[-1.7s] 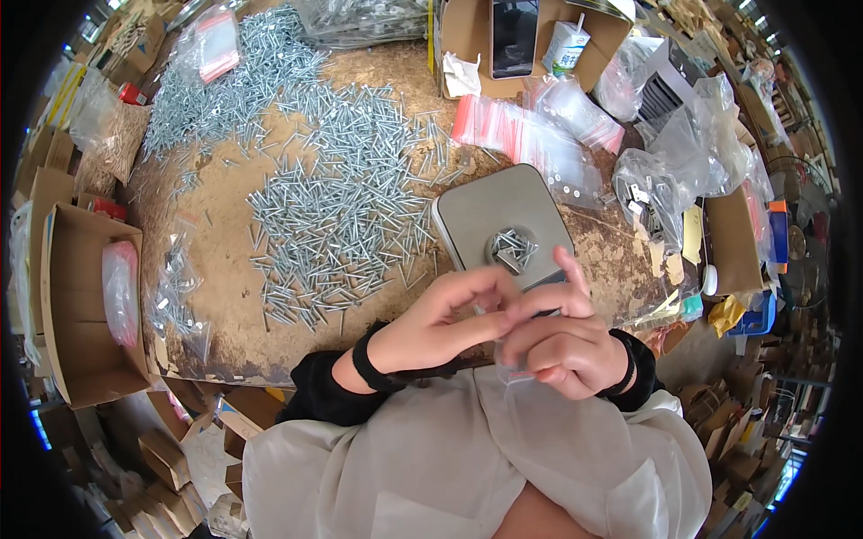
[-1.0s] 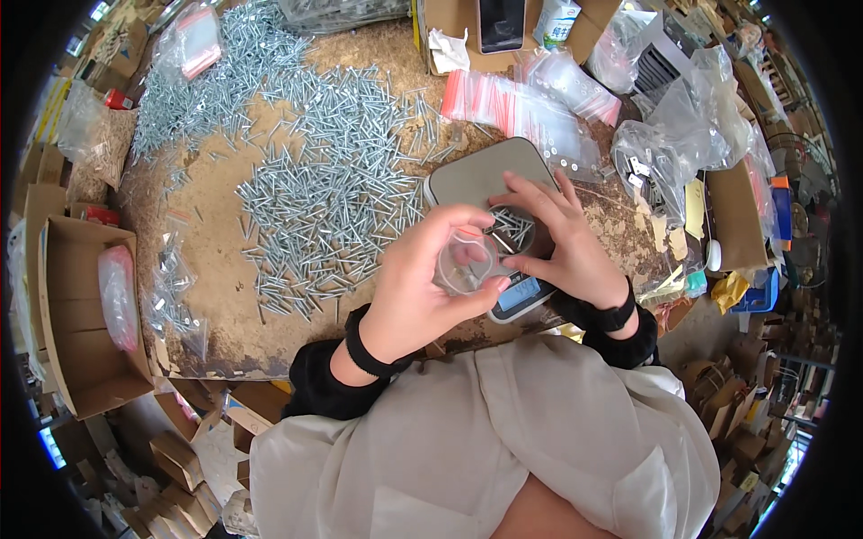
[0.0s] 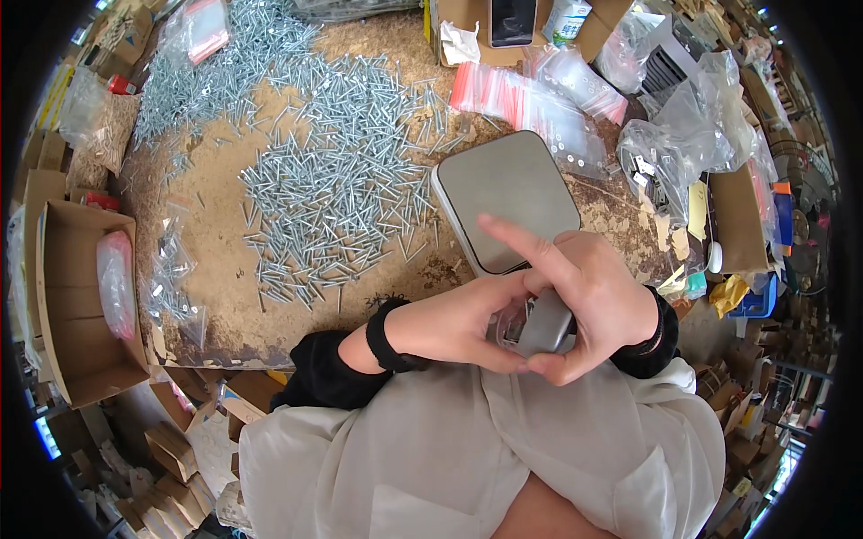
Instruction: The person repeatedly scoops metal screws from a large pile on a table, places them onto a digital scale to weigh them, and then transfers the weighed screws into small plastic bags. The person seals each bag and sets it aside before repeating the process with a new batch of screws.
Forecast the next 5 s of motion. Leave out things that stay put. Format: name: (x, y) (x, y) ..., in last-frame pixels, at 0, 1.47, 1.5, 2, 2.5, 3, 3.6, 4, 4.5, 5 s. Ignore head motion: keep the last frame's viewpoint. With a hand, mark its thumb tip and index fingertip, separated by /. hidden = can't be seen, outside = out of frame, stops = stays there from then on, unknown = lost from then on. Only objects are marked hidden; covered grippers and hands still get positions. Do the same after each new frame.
small clear plastic cup: (543, 323) (529, 212) stops
small clear zip bag: (507, 327) (485, 300) (485, 301) (483, 301) (483, 292) (509, 284) (544, 296) (545, 309) (500, 305) (162, 270)
batch of silver screws with bracket: (514, 325) (493, 297) (492, 298) (489, 299) (487, 288) (511, 280) (559, 298) (561, 319) (288, 291) (168, 268)
left hand: (524, 371)/(557, 297) (512, 345)/(521, 312) (511, 344)/(521, 311) (513, 347)/(520, 312) (513, 343)/(529, 211) (513, 302)/(515, 253) (510, 299)/(536, 262) (516, 310)/(547, 305) (458, 300)/(422, 256) (150, 263)/(128, 251)
right hand: (538, 351)/(492, 214) (615, 403)/(626, 381) (615, 400)/(625, 378) (610, 380)/(612, 357) (517, 314)/(516, 299) (527, 301)/(545, 288) (520, 305)/(548, 291) (518, 311)/(535, 307) (540, 317)/(560, 315) (554, 302)/(576, 304)

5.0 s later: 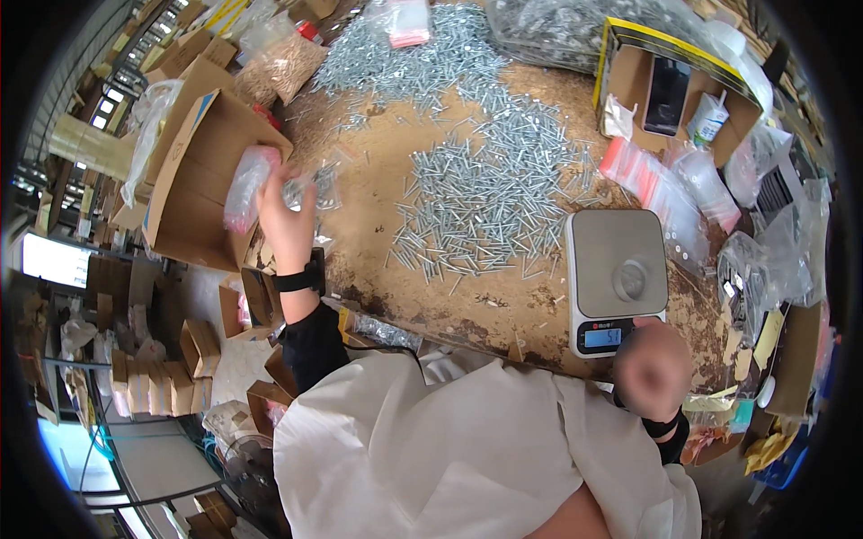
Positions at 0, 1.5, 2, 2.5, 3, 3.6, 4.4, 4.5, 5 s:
small clear plastic cup: (630, 280) (630, 280) (630, 280) (630, 280) (606, 268) (558, 255) (618, 270) stops
handful of silver screws: hidden hidden (508, 219) (512, 205) (575, 240) (552, 245) (619, 269) stops
left hand: (307, 181)/(292, 163) (504, 226)/(508, 202) (496, 230)/(497, 215) (502, 216)/(493, 205) (563, 254)/(562, 236) (540, 253)/(553, 223) (510, 210)/(512, 191) stops
right hand: (621, 357)/(637, 365) (647, 312)/(648, 295) (643, 314)/(643, 296) (643, 303)/(658, 265) (596, 289)/(620, 244) (539, 271)/(563, 236) (674, 287)/(701, 247) (701, 304)/(724, 275) (727, 299)/(748, 274)

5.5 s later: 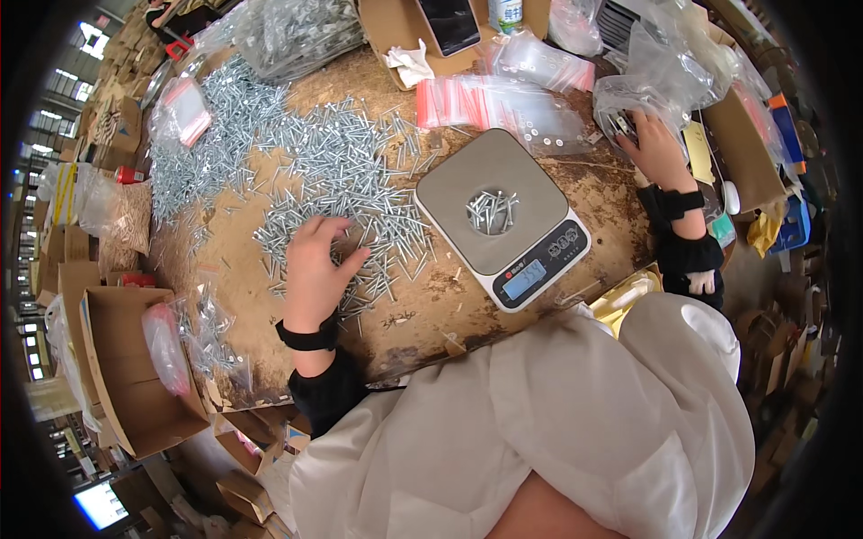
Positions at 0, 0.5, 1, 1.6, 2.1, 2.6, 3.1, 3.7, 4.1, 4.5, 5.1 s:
single silver screw: hidden hidden (346, 234) (463, 207) hidden hidden hidden hidden hidden hidden hidden
small metal bracket: hidden hidden (620, 175) (666, 168) (666, 193) (649, 215) (650, 197) (526, 200) (489, 219) stops
left hand: (358, 247)/(348, 225) (362, 256)/(355, 248) (341, 238)/(340, 239) (451, 213)/(446, 204) (430, 206)/(425, 200) (443, 224)/(436, 220) (448, 229)/(443, 226) (442, 223)/(437, 224) (429, 215)/(421, 215) (424, 215)/(417, 216) (423, 210)/(418, 208)
right hand: (621, 134)/(630, 109) (623, 157)/(626, 130) (631, 190)/(627, 171) (674, 167)/(674, 156) (685, 162)/(663, 147) (648, 222)/(656, 213) (654, 198)/(659, 199) (540, 198)/(545, 190) (463, 201)/(464, 206) (587, 459)/(534, 425) (580, 433)/(537, 439)

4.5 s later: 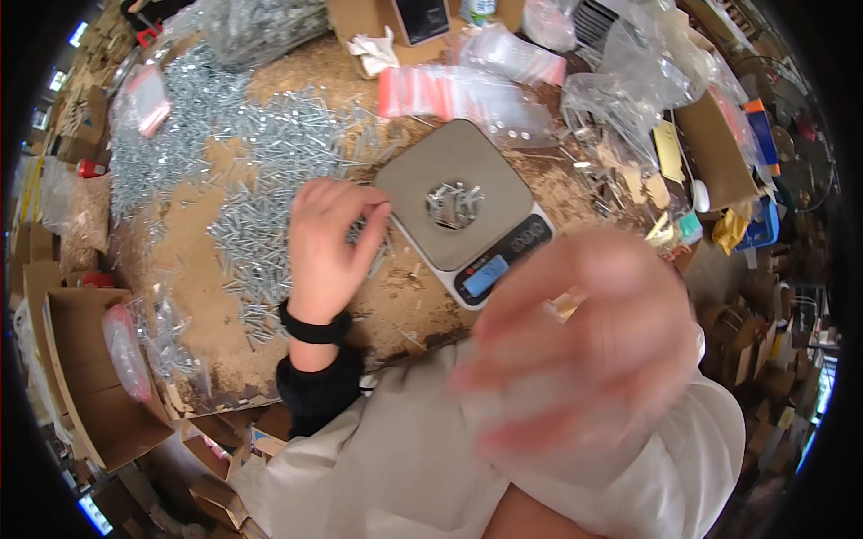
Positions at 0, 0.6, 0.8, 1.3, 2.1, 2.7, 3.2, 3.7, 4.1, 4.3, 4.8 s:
small clear zip bag: hidden hidden hidden (525, 119) (395, 180) (389, 195) (440, 315) (385, 321) (395, 284) (403, 279) (378, 250)
left hand: (383, 206)/(376, 207) (384, 200)/(378, 198) (380, 201)/(372, 201) (372, 199)/(366, 197) (400, 235)/(390, 215) (385, 238)/(381, 238) (434, 311)/(427, 305) (367, 273)/(378, 286) (446, 307)/(431, 234) (404, 251)/(398, 212) (391, 232)/(366, 202)
right hand: (572, 478)/(510, 443) (559, 444)/(512, 455) (563, 225)/(537, 161) (548, 180)/(549, 125) (463, 239)/(415, 174) (467, 220)/(431, 165) (444, 317)/(413, 298) (432, 336)/(426, 326) (450, 297)/(424, 285) (447, 289)/(415, 287) (497, 231)/(461, 135)

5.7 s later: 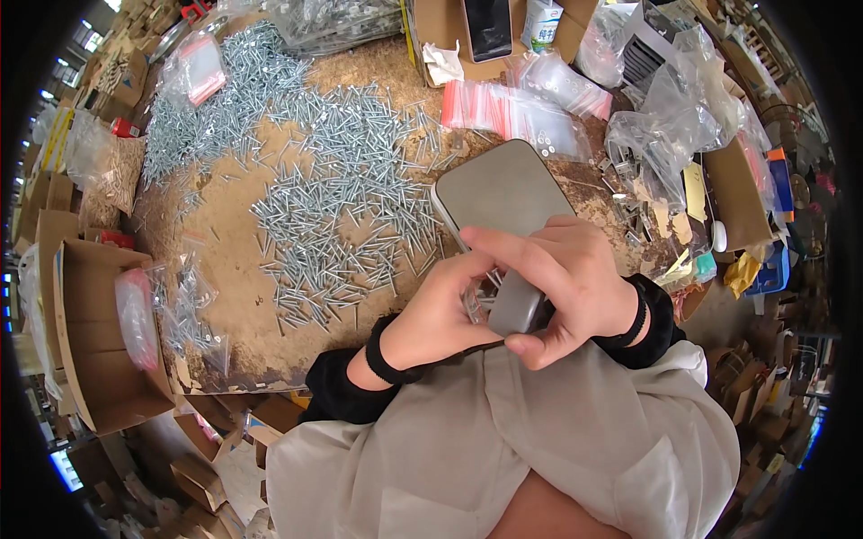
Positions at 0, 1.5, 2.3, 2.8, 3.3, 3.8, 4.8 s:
small clear plastic cup: (516, 305) (535, 210) stops
small clear zip bag: (481, 298) (531, 303) (534, 339) (388, 299) (177, 295) (182, 281) (175, 287)
handful of silver screws: (491, 288) (535, 308) (456, 308) (398, 306) (178, 302) (182, 282) (174, 293)
left hand: (520, 332)/(522, 266) (501, 298)/(500, 291) (512, 322)/(511, 319) (341, 288)/(343, 288) (191, 283)/(178, 279) (204, 279)/(179, 275) (275, 222)/(247, 207)
right hand: (505, 337)/(474, 231) (559, 317)/(565, 315) (527, 329)/(540, 323) (579, 293)/(590, 289) (580, 281)/(592, 280) (581, 266)/(594, 265) (591, 261)/(602, 259)

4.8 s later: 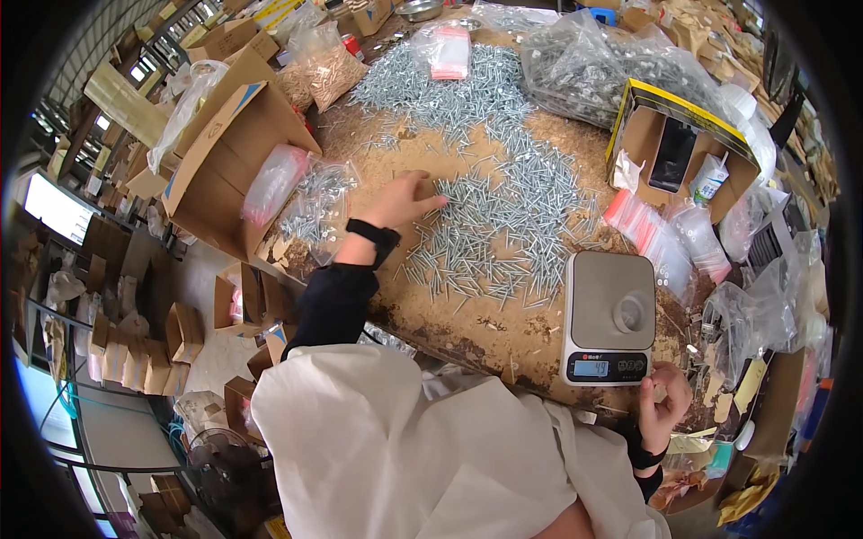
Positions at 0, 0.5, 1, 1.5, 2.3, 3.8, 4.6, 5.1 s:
small clear plastic cup: (630, 313) (630, 313) (629, 313) (543, 246) (606, 309) stops
handful of silver screws: hidden (495, 195) (495, 192) (542, 234) (605, 310) stops
left hand: (445, 202)/(428, 177) (493, 214)/(493, 186) (514, 206)/(516, 180) (538, 233)/(545, 215) (489, 181)/(490, 169) (598, 301)/(608, 297) (605, 300)/(613, 294) (607, 298)/(613, 294)
right hand: (644, 381)/(652, 384) (644, 380)/(652, 385) (613, 336)/(648, 282) (523, 260)/(543, 221) (688, 358)/(703, 340) (684, 367)/(689, 370) (697, 354)/(697, 360) (696, 355)/(696, 361)

